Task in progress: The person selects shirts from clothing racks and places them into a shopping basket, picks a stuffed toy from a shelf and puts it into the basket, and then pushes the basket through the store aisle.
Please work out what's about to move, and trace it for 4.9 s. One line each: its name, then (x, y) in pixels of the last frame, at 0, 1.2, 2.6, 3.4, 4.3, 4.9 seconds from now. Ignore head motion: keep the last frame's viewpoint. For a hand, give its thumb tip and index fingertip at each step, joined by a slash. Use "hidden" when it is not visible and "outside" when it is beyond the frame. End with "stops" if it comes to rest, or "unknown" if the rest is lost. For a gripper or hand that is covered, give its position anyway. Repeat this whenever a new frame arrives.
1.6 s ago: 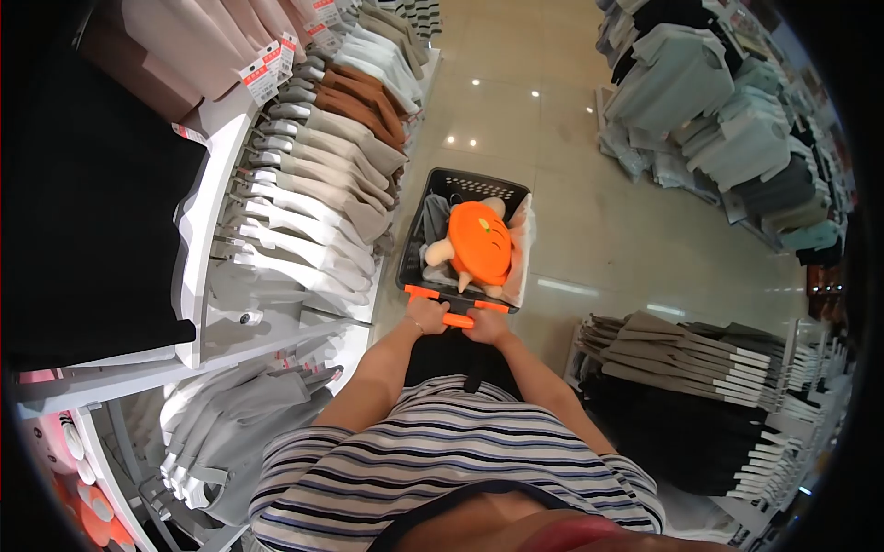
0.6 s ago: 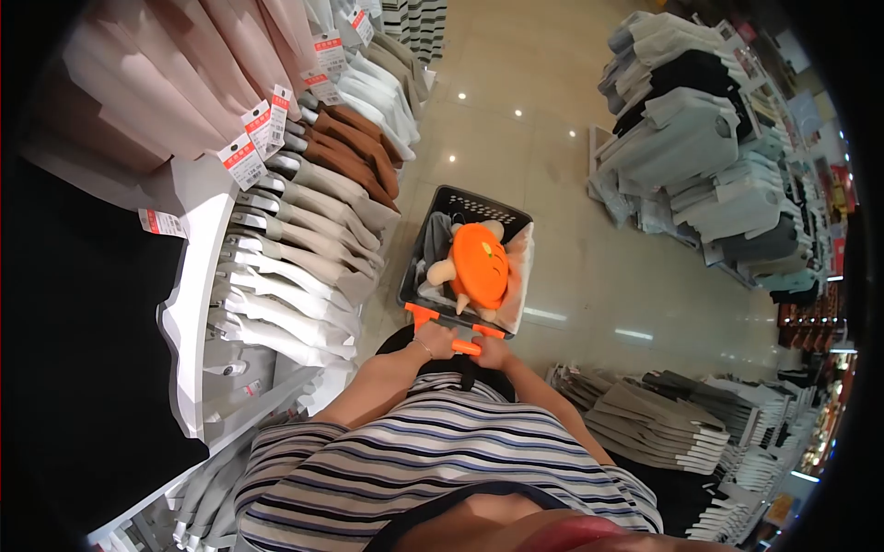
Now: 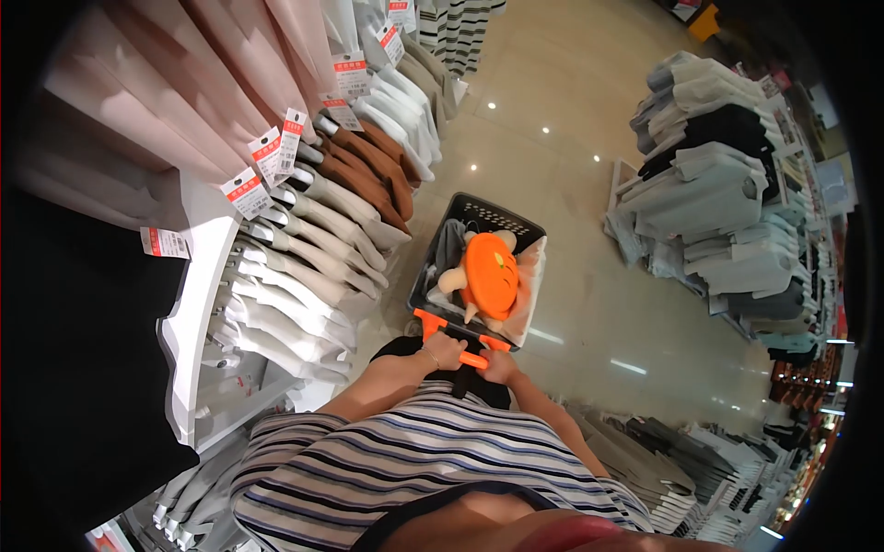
black wheeled shopping basket with orange handle: (479, 272) (495, 247) (496, 237) (500, 229) (503, 224) (509, 211)
left hand: (458, 360)/(457, 349) (475, 329)/(470, 320) (480, 321)/(477, 309) (486, 309)/(482, 299) (486, 299)/(483, 288) (493, 269)/(490, 259)
right hand: (479, 370)/(482, 362) (496, 336)/(498, 329) (502, 326)/(504, 320) (507, 314)/(510, 308) (509, 304)/(513, 298) (514, 279)/(516, 272)

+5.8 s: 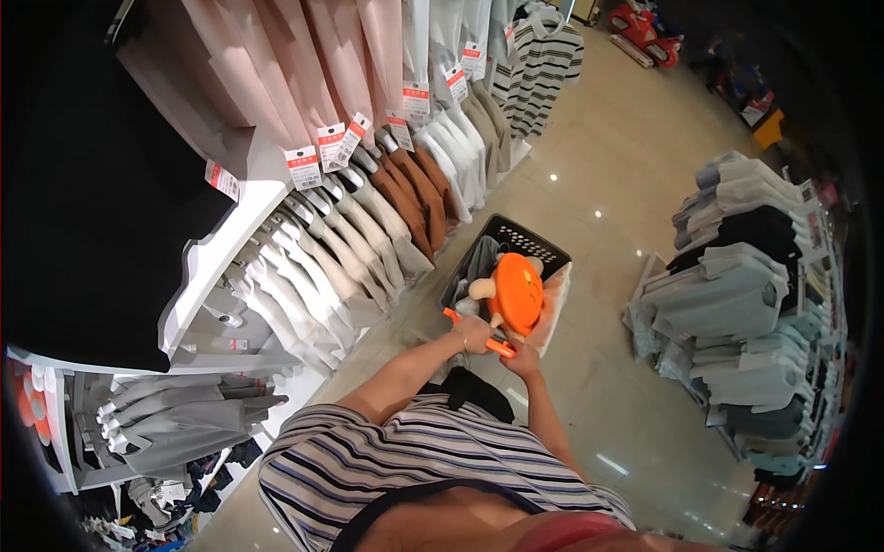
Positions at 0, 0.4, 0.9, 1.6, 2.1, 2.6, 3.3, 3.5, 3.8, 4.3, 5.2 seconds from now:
black wheeled shopping basket with orange handle: (507, 287) (494, 306) (492, 310) (491, 309) (493, 307) (497, 303) (502, 296) (502, 295) (502, 295) (502, 295) (510, 292)
left hand: (485, 347)/(483, 338) (473, 377)/(472, 371) (468, 379)/(469, 371) (465, 380)/(467, 375) (463, 374)/(469, 369) (467, 368)/(479, 356) (472, 359)/(488, 346) stops
right hand: (503, 355)/(508, 347) (494, 386)/(496, 379) (486, 390)/(489, 381) (474, 383)/(474, 375) (473, 381)/(471, 368) (475, 375)/(473, 356) (480, 368)/(481, 350) stops

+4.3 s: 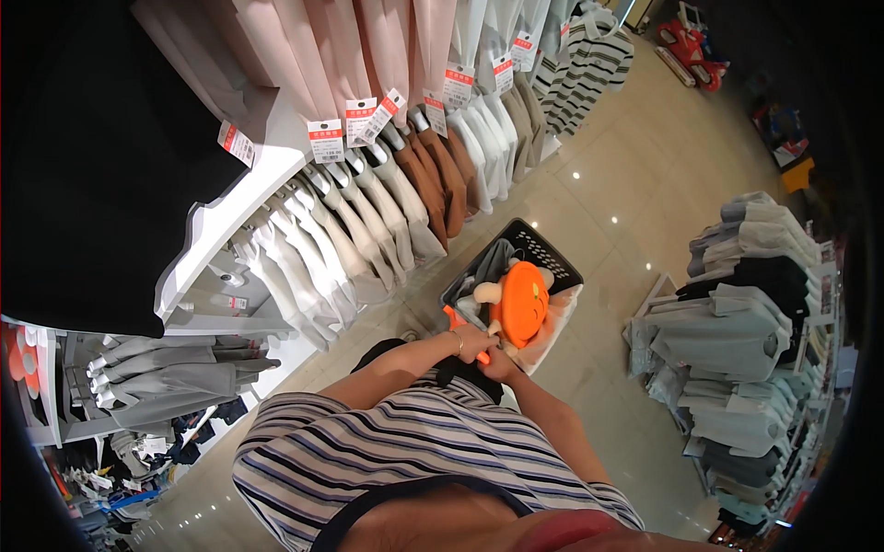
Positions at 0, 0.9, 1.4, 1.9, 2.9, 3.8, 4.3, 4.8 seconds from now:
black wheeled shopping basket with orange handle: (512, 295) (521, 294) (541, 281) (560, 267) (582, 228) (632, 204) (645, 185) (647, 168)
left hand: (473, 355)/(490, 343) (474, 352)/(493, 341) (488, 336)/(507, 324) (505, 311)/(520, 301) (541, 276)/(554, 269) (603, 240)/(609, 233) (628, 216)/(633, 209) (640, 203)/(643, 196)
right hand: (479, 364)/(482, 347) (480, 361)/(484, 345) (495, 343)/(496, 329) (507, 320)/(508, 307) (541, 288)/(540, 276) (610, 244)/(604, 238) (631, 221)/(626, 214) (646, 205)/(641, 200)

